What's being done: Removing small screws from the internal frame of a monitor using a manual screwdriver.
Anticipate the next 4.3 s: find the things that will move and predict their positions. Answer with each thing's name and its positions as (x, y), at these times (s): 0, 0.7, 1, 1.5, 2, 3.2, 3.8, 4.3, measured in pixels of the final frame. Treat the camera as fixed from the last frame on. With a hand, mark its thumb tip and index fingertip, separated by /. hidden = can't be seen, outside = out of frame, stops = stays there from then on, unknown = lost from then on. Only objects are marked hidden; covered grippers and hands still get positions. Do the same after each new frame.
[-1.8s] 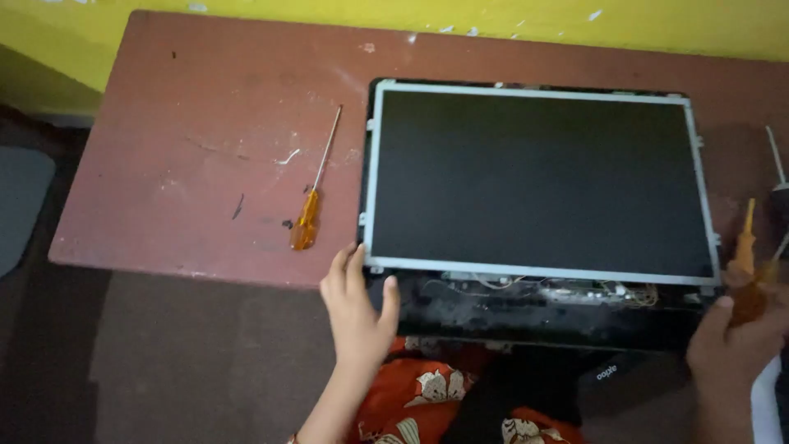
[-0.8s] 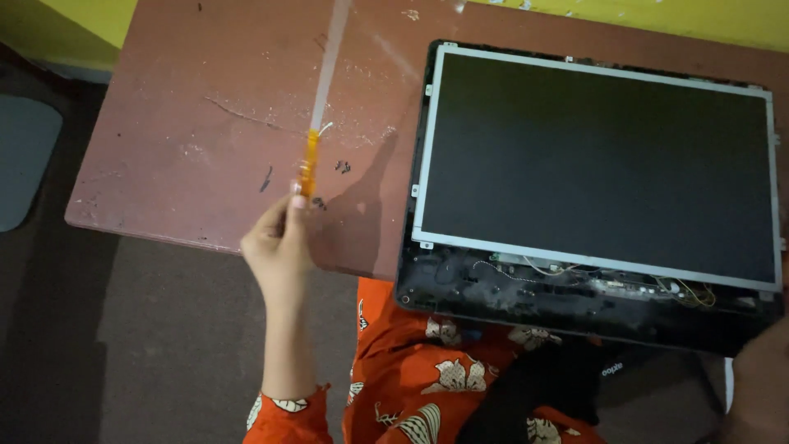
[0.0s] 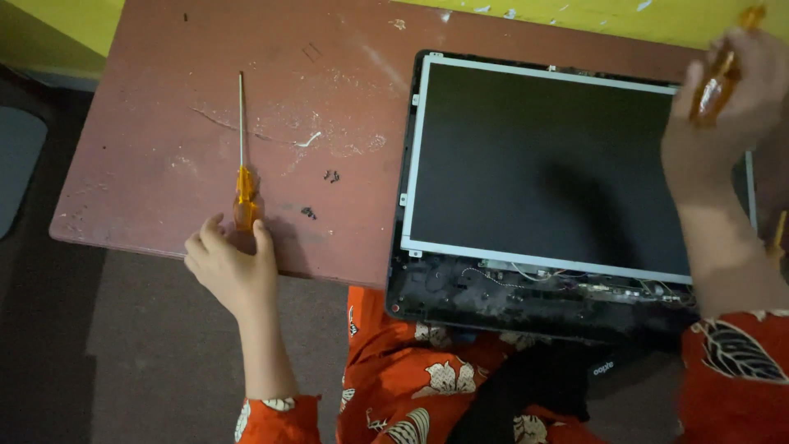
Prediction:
amber-handled screwdriver with slim grip: (747, 25) (520, 89) (491, 124) (406, 173) (391, 185) (572, 173) (567, 190) (561, 184)
opened monitor with metal frame: (579, 197) (579, 194) (584, 204) (588, 221) (583, 225) (577, 233) stops
small black screw: hidden hidden hidden (297, 204) (298, 206) (401, 234) (400, 238) (404, 240)
left hand: (255, 225)/(225, 221) (434, 300)/(390, 224) (427, 332)/(403, 275) (452, 371)/(422, 315) (465, 388)/(430, 324) (411, 246)/(402, 232) (406, 245)/(401, 244) (408, 247)/(404, 248)
right hand: (698, 67)/(725, 36) (508, 103)/(514, 79) (511, 121)/(493, 117) (413, 165)/(404, 166) (399, 179)/(388, 178) (626, 148)/(573, 161) (622, 170)/(569, 175) (613, 164)/(565, 168)

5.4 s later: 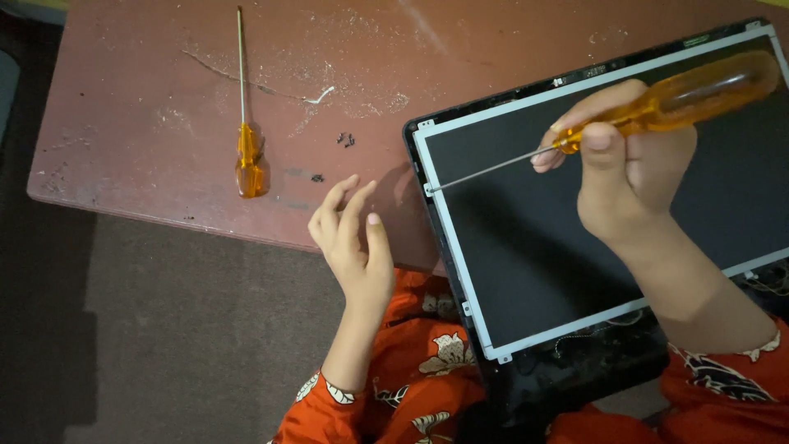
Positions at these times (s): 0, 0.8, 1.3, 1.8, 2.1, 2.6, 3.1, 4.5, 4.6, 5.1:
amber-handled screwdriver with slim grip: (561, 144) (482, 149) (481, 136) (582, 99) (569, 100) (546, 95) (471, 167) (477, 163) (468, 173) (448, 173)
left hand: (369, 212)/(375, 185) (447, 175)/(443, 179) (440, 166)/(437, 172) (426, 197)/(422, 194) (425, 197)/(421, 194) (425, 197)/(419, 191) (420, 196)/(417, 188) (439, 189)/(441, 175) (440, 191)/(438, 180) (423, 180)/(433, 195)
right hand: (584, 129)/(558, 122) (442, 198)/(490, 154) (442, 170)/(436, 160) (530, 122)/(512, 134) (521, 125)/(503, 135) (495, 126)/(483, 137) (439, 176)/(442, 177) (443, 179)/(445, 187) (436, 186)/(453, 194) (445, 182)/(450, 193)

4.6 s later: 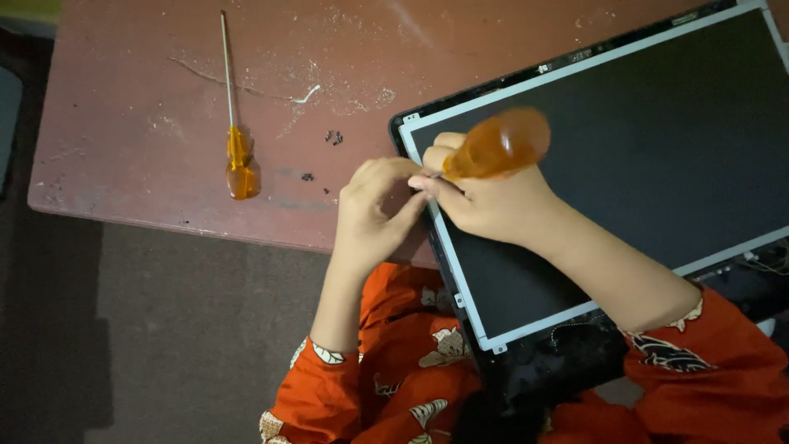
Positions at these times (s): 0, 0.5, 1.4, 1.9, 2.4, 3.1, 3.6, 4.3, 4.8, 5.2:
amber-handled screwdriver with slim grip: (452, 168) (433, 168) (472, 157) (422, 140) hidden hidden (453, 159) (521, 117) (581, 167) (563, 171)
small black screw: (327, 190) (327, 190) (327, 190) (327, 190) (327, 190) (327, 190) hidden hidden (387, 209) (392, 215)
left hand: (427, 186)/(424, 176) (411, 177)/(421, 192) (424, 164)/(437, 191) (397, 187)/(405, 165) (393, 187)/(401, 186) (425, 183)/(429, 178) (373, 166)/(387, 153) (311, 192)/(322, 188) (384, 214)/(383, 211) (393, 218)/(391, 216)
right hand: (421, 182)/(439, 189) (428, 178)/(434, 188) (571, 133)/(494, 53) (434, 90)/(333, 14) (430, 176)/(421, 147) (350, 163)/(522, 143) (412, 66)/(533, 132) (615, 73)/(640, 28) (707, 143)/(696, 117) (680, 133)/(666, 113)

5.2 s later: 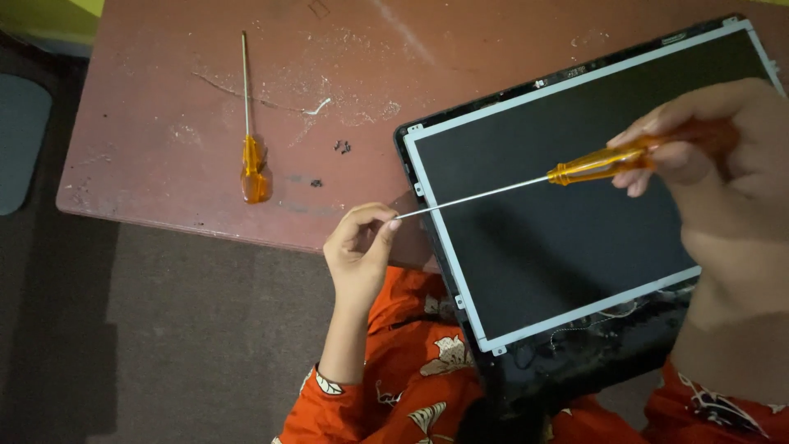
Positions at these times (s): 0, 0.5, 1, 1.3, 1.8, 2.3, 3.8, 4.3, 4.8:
amber-handled screwdriver with slim grip: (555, 176) (551, 172) (559, 170) (565, 170) (600, 99) (640, 109) (539, 203) (524, 211) (507, 216)
opened monitor with metal frame: (605, 216) (605, 216) (605, 216) (605, 216) (605, 216) (605, 216) (632, 222) (636, 232) (636, 232)
small black screw: (396, 218) (392, 219) (399, 220) (405, 223) (429, 201) (447, 170) (423, 201) (420, 206) (417, 208)
left hand: (397, 222)/(395, 219) (390, 222)/(392, 223) (398, 225)/(396, 224) (408, 229)/(403, 233) (433, 201)/(426, 191) (417, 223)/(387, 196) (454, 276)/(425, 218) (453, 268)/(429, 225) (442, 259)/(429, 227)
right hand: (660, 141)/(649, 123) (645, 130)/(630, 123) (664, 145)/(625, 135) (666, 128)/(651, 102) (499, 158)/(502, 150) (537, 139)/(540, 139) (456, 215)/(463, 215) (452, 218)/(461, 225) (443, 219)/(446, 224)

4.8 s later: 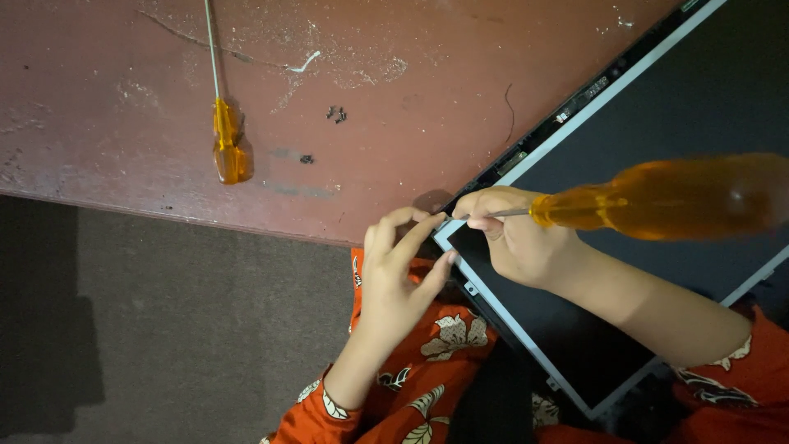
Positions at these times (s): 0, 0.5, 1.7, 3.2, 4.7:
amber-handled screwdriver with slim grip: (539, 211) (502, 251) (504, 248) (452, 222) (481, 224)
left hand: (455, 254)/(442, 217) (438, 238)/(439, 213) (416, 217)/(450, 207) (459, 296)/(464, 202) (486, 245)/(551, 227)
right hand: (461, 211)/(463, 216) (451, 222)/(480, 240) (459, 229)/(486, 237) (443, 230)/(455, 227) (460, 220)/(467, 222)

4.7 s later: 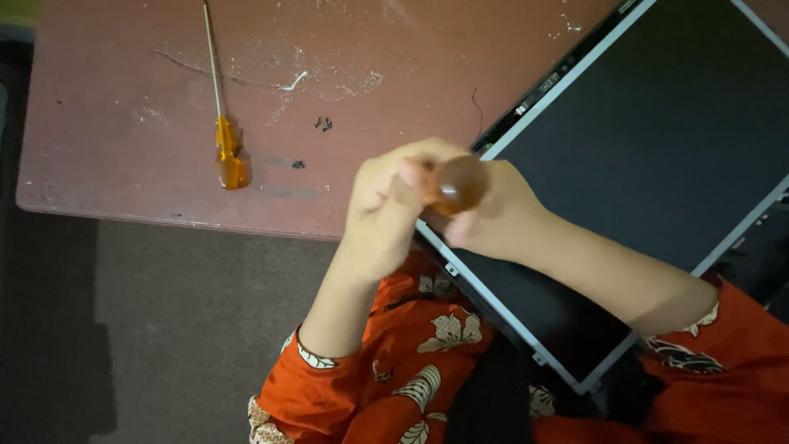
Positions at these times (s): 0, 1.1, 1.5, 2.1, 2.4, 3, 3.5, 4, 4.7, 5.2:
amber-handled screwdriver with slim grip: (444, 194) (573, 175) (643, 153) outside (718, 262) (603, 360) (610, 305) (695, 227) (724, 210) (697, 212)
opened monitor with metal frame: (635, 207) (632, 167) (640, 131) (615, 115) (615, 124) (627, 126) (650, 96) (620, 63) (610, 91) (580, 108)
left hand: (414, 172)/(483, 173) (457, 289)/(403, 244) (384, 223)/(347, 201) (398, 215)/(353, 183) (491, 237)/(442, 191) (429, 157)/(417, 94) (432, 162)/(423, 113) (435, 146)/(418, 109) (440, 146)/(427, 106) (434, 151)/(419, 111)
right hand: (437, 205)/(443, 206) (560, 117)/(544, 110) (616, 94)/(595, 82) outside (774, 216)/outside (610, 303)/(596, 286) (589, 289)/(578, 266) (700, 183)/(705, 152) (740, 157)/(732, 130) (713, 162)/(713, 135)

